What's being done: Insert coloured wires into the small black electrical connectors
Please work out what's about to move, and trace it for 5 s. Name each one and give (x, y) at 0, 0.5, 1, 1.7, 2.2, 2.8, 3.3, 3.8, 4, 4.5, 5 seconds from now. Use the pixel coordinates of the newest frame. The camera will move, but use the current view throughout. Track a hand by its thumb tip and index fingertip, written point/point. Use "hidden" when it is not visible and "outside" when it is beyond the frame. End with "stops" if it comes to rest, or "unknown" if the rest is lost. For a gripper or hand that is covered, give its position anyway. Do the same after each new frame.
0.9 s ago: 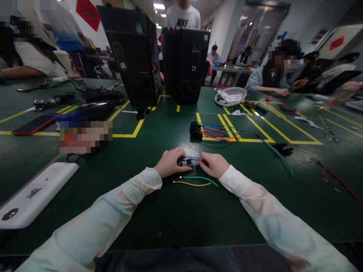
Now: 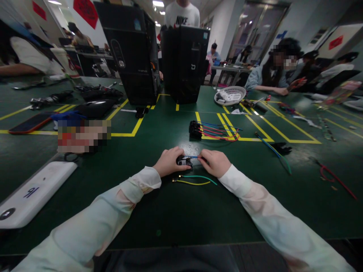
right hand: (199, 159)/(200, 160) (199, 159)/(200, 160) (197, 170)/(200, 170) (200, 159)/(197, 160) (199, 163)/(197, 163) (199, 158)/(197, 158) stops

